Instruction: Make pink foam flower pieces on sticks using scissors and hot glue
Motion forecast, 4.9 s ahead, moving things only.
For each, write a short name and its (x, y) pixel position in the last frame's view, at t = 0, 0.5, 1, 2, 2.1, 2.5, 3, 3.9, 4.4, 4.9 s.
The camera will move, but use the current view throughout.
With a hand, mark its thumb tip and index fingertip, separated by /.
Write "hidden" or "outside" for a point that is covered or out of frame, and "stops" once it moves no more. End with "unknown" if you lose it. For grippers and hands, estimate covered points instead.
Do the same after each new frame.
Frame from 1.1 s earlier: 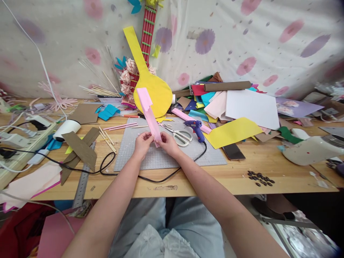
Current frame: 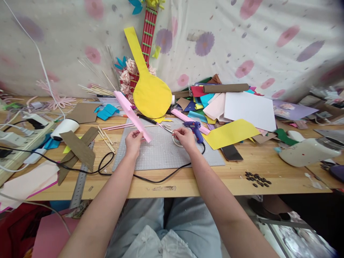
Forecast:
long pink foam strip: (133, 117) (124, 115) (142, 117) (179, 109) (178, 109) (177, 109) (177, 108) (163, 109) (138, 119) (140, 118)
left hand: (143, 131)/(141, 132) (138, 130)/(136, 131) (152, 132)/(149, 133) (129, 132)/(126, 124) (151, 138)/(148, 130) (125, 131)/(118, 123) (138, 136)/(133, 127) (147, 123)/(147, 130) (152, 133)/(151, 133) (153, 133)/(152, 134)
right hand: (174, 131)/(173, 132) (179, 137)/(181, 134) (161, 139)/(163, 133) (176, 131)/(177, 129) (176, 131)/(177, 130) (175, 131)/(176, 130) (175, 132)/(177, 130) (168, 132)/(168, 131) (152, 139)/(153, 138) (157, 135)/(156, 139)

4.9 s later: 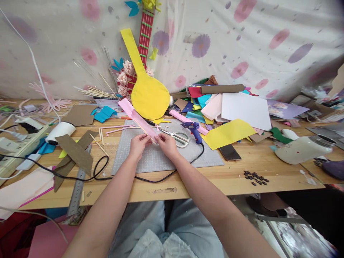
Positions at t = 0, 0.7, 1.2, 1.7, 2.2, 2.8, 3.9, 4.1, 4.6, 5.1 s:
long pink foam strip: (139, 120) (136, 118) (139, 120) (140, 121) (141, 120) (136, 120) (141, 121) (143, 121) (135, 122) (151, 128)
left hand: (152, 135)/(151, 136) (152, 135)/(148, 136) (149, 133)/(148, 134) (148, 134)/(147, 134) (149, 133)/(147, 134) (146, 133)/(143, 133) (151, 134)/(148, 134) (151, 135)/(149, 134) (143, 132)/(141, 132) (148, 141)/(149, 138)
right hand: (156, 136)/(155, 141) (153, 140)/(154, 141) (154, 144)/(155, 143) (152, 141)/(154, 144) (153, 140)/(154, 144) (151, 145)/(150, 142) (153, 143)/(154, 144) (153, 144)/(155, 145) (179, 131)/(176, 133) (175, 139)/(179, 135)

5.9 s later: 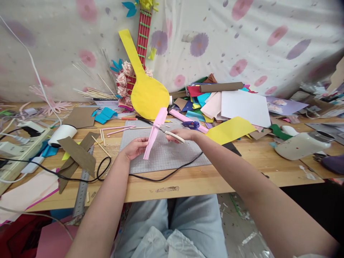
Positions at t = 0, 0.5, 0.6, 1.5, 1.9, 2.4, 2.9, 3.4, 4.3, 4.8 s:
long pink foam strip: (154, 133) (152, 136) (153, 136) (149, 133) (146, 137) (147, 136) (145, 141) (143, 140) (134, 142) (138, 133)
white-handled scissors: (167, 133) (167, 132) (167, 131) (169, 131) (167, 130) (165, 131) (166, 131) (165, 130) (161, 128) (159, 136)
short curled pink foam piece: hidden hidden hidden hidden hidden hidden (166, 123) (165, 121) (153, 118) (153, 118)
left hand: (150, 144)/(151, 141) (148, 145)/(149, 143) (148, 145)/(149, 143) (144, 144)/(144, 142) (141, 147)/(141, 146) (141, 147)/(141, 145) (141, 145)/(141, 144) (140, 145)/(141, 144) (134, 144)/(133, 142) (139, 136)/(138, 135)
right hand: (165, 138)/(171, 142) (165, 138)/(170, 141) (166, 137)/(170, 141) (166, 135)/(167, 143) (162, 136)/(167, 142) (161, 139)/(165, 142) (161, 140)/(166, 142) (159, 140)/(166, 141) (156, 135)/(163, 140) (151, 136)/(152, 131)

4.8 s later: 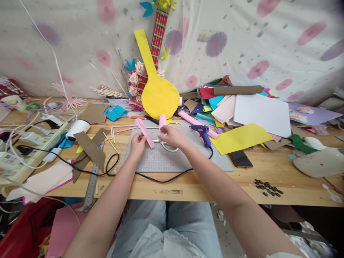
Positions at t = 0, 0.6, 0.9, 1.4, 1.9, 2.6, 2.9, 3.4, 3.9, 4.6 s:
long pink foam strip: (146, 133) (150, 136) (151, 138) (146, 137) (144, 138) (144, 138) (144, 138) (144, 137) (131, 135) (131, 135)
white-handled scissors: (166, 143) (166, 143) (166, 143) (164, 142) (162, 142) (158, 134) (156, 132) (158, 131) (159, 152) (161, 152)
left hand: (147, 136)/(146, 135) (150, 138)/(149, 138) (150, 141)/(148, 140) (148, 138)/(145, 138) (147, 141)/(144, 140) (146, 140)/(143, 139) (146, 140)/(143, 139) (146, 140)/(144, 139) (134, 136)/(133, 136) (135, 136)/(133, 136)
right hand: (158, 137)/(160, 131) (149, 119)/(148, 122) (151, 121)/(150, 124) (169, 146)/(169, 141) (172, 145)/(171, 141) (155, 139)/(162, 133) (155, 136)/(162, 132) (155, 132)/(164, 131) (158, 153)/(164, 145) (162, 152)/(168, 145)

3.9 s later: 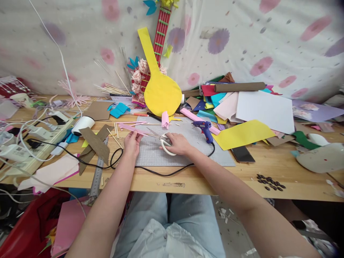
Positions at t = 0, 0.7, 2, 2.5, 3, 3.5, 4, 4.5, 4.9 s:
long pink foam strip: (134, 130) (134, 130) (137, 130) (137, 130) (138, 129) (142, 129) (146, 130) (151, 129) (152, 129)
white-handled scissors: (163, 141) (165, 140) (161, 140) (162, 140) (163, 140) (166, 139) (167, 138) (171, 136) (170, 136)
left hand: (137, 131)/(136, 131) (138, 131)/(136, 131) (139, 131)/(138, 131) (139, 131)/(138, 131) (141, 130)/(140, 130) (143, 131)/(142, 130) (148, 131)/(147, 131) (153, 131)/(152, 130) (154, 131)/(154, 131)
right hand: (160, 148)/(166, 140) (164, 146)/(170, 140) (158, 144)/(164, 146) (158, 144)/(168, 146) (159, 143)/(168, 144) (162, 143)/(171, 145) (164, 144)/(170, 144) (166, 141)/(170, 143) (166, 140)/(171, 142)

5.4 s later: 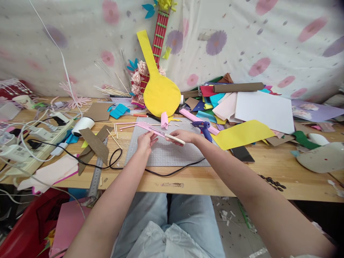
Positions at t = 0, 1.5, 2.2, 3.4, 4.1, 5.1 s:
long pink foam strip: (151, 130) (157, 130) (158, 131) (144, 129) (140, 130) (140, 130)
blue hot glue gun: (203, 128) (203, 128) (203, 128) (204, 128) (170, 134) (168, 136)
left hand: (154, 131)/(153, 131) (160, 132)/(159, 133) (164, 135)/(162, 134) (148, 130)/(146, 131) (144, 131)/(141, 132) (144, 131)/(141, 131)
right hand: (166, 141)/(172, 143) (163, 139)/(171, 141) (160, 136)/(168, 141) (203, 133)/(210, 134) (168, 138)/(169, 139) (166, 141)/(167, 137)

